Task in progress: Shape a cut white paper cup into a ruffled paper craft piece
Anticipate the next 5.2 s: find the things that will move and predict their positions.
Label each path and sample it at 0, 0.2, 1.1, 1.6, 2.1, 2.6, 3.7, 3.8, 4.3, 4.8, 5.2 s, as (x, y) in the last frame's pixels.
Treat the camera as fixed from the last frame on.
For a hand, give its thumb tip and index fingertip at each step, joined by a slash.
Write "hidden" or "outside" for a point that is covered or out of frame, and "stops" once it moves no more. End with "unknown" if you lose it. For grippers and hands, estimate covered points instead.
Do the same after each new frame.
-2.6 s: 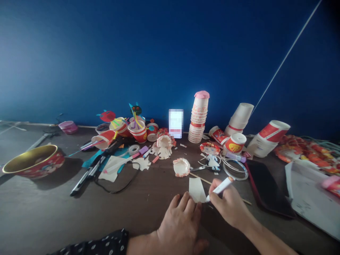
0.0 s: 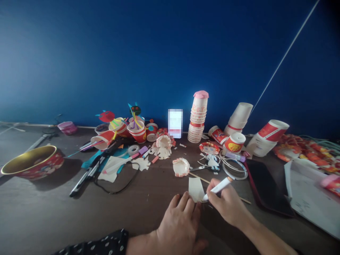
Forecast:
white marker with orange end: (218, 188) (219, 187) (219, 186) (219, 186) (220, 187) (220, 187) (220, 186) (220, 187) (227, 179) (224, 183) (221, 183)
right hand: (208, 191)/(210, 196) (210, 192)/(211, 197) (209, 187)/(210, 194) (210, 189)/(211, 195) (211, 192)/(213, 196) (211, 192)/(213, 197) (211, 191)/(213, 196) (210, 191)/(212, 197) (216, 177)/(221, 185) (210, 179)/(212, 185) (207, 180)/(209, 186)

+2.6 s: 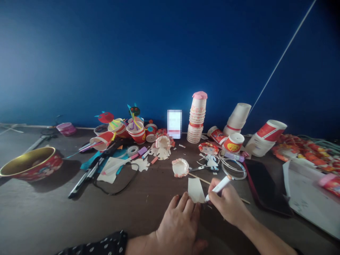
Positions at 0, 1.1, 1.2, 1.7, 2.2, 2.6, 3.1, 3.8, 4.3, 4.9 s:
white marker with orange end: (219, 187) (219, 186) (219, 187) (226, 179) (223, 183) (220, 183) stops
right hand: (210, 193)/(212, 197) (210, 191)/(212, 197) (209, 191)/(211, 197) (215, 177)/(220, 185) (209, 180)/(211, 185) (206, 180)/(208, 187) stops

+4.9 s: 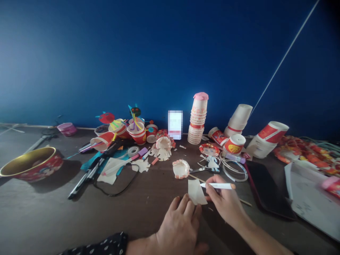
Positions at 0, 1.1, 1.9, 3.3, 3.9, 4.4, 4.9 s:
white marker with orange end: (218, 186) (219, 187) (220, 186) (218, 187) (221, 186) (219, 187) (234, 182)
right hand: (205, 183)/(207, 188) (207, 185)/(209, 191) (207, 184)/(208, 190) (206, 185)/(207, 191) (208, 183)/(210, 190) (206, 185)/(209, 192) (218, 178)/(218, 179)

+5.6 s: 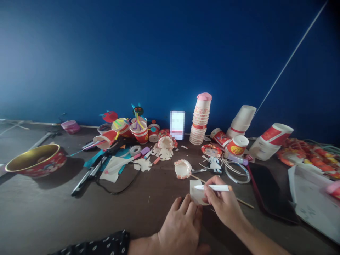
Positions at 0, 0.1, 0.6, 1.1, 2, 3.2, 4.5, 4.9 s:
white marker with orange end: (214, 188) (213, 187) (221, 188) (212, 188) stops

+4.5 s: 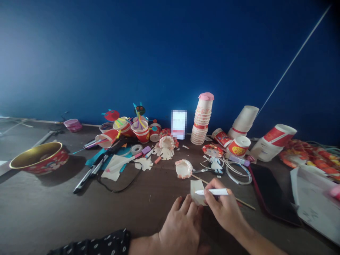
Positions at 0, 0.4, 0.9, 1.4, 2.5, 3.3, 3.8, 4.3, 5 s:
white marker with orange end: (213, 192) (213, 190) (213, 191) (213, 189) (212, 192) (262, 169) (284, 169) (270, 170) (248, 172)
orange marker cap: (158, 160) (158, 160) (158, 160) (158, 160) (158, 160) (158, 160) (158, 160) (158, 160) (175, 167)
left hand: (213, 251)/(203, 207) (213, 251)/(202, 208) (213, 251)/(203, 207) (213, 250)/(202, 207) (212, 252)/(202, 207) (213, 250)/(203, 204) (213, 250)/(203, 208) (213, 244)/(204, 206) (159, 159)/(158, 162)
right hand: (204, 188)/(207, 196) (205, 187)/(207, 193) (204, 187)/(207, 194) (205, 186)/(206, 191) (204, 189)/(206, 197) (252, 161)/(249, 159) (267, 159)/(275, 158) unknown

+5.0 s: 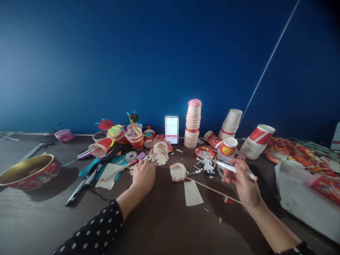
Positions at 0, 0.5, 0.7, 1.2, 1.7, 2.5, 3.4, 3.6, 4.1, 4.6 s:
white marker with orange end: (235, 170) (214, 176) (213, 178) (209, 181) (206, 183) (223, 166) (214, 164) (212, 163) (212, 163) hidden
orange marker cap: (169, 170) (184, 175) (189, 178) (190, 182) (189, 186) (210, 159) (210, 159) (209, 159) (209, 159) hidden
ruffled white paper cup piece: (178, 171) (178, 171) (178, 171) (178, 171) (178, 171) (178, 169) (178, 163) stops
black-handled scissors: (198, 171) (198, 171) (198, 171) (198, 171) (198, 171) (198, 171) (198, 171) (201, 172) (201, 164) (212, 162)
left hand: (154, 164)/(153, 168) (182, 175)/(183, 175) (188, 178)/(189, 180) (191, 182)/(192, 184) (189, 187)/(191, 191) (187, 187)/(188, 191) (176, 181)/(182, 175) (175, 179)/(182, 172) (192, 211)/(189, 176) (187, 209)/(191, 179)
right hand: (235, 163)/(229, 164) (218, 171)/(213, 175) (215, 173)/(214, 179) (211, 177)/(210, 184) (206, 182)/(206, 185) (222, 168)/(219, 164) (215, 176)/(212, 180) (215, 177)/(213, 182) (211, 174)/(210, 177) (208, 177)/(209, 178)

